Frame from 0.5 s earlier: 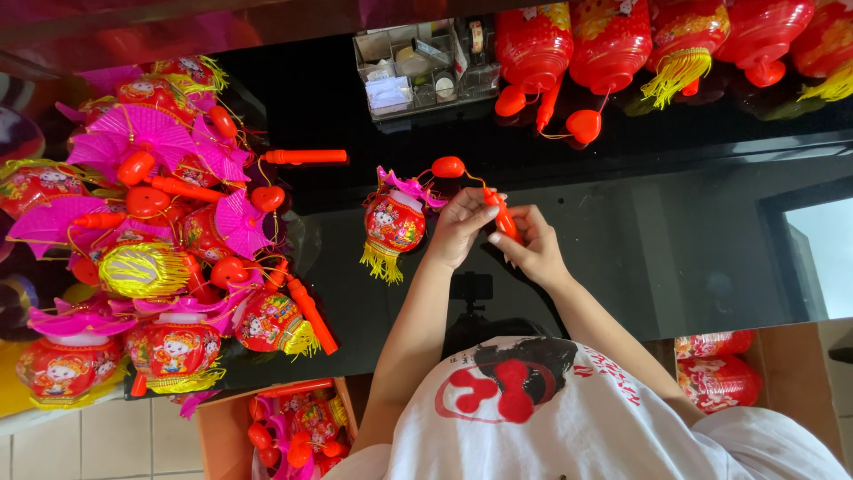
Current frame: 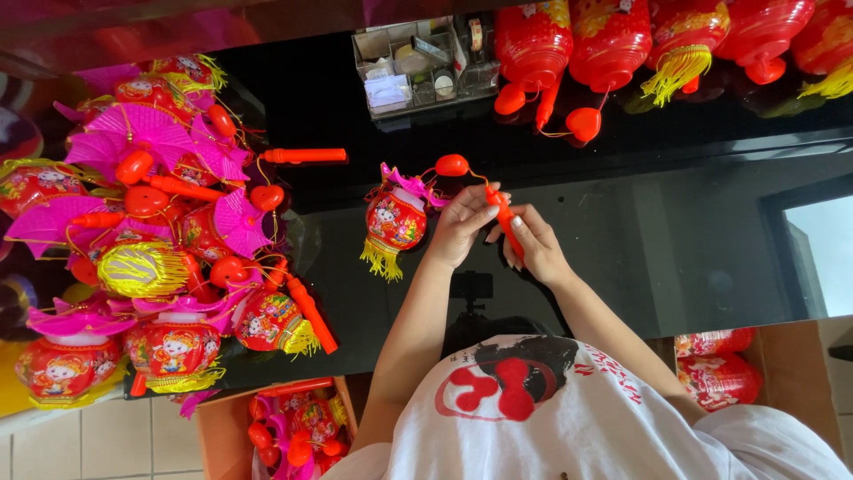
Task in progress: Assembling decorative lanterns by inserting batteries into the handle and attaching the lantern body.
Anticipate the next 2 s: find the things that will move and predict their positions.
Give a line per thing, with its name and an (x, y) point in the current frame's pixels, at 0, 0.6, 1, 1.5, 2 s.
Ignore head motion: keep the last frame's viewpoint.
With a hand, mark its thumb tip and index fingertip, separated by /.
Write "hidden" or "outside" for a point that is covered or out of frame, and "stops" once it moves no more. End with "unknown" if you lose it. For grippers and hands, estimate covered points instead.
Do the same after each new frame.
red toy lantern with pink top, yellow tassel and stick handle: (396, 220) (399, 216) (405, 210) stops
right hand: (514, 213)/(492, 222) (507, 226)/(503, 224) (508, 219)/(499, 215) (508, 221)/(495, 217) (509, 237)/(501, 233)

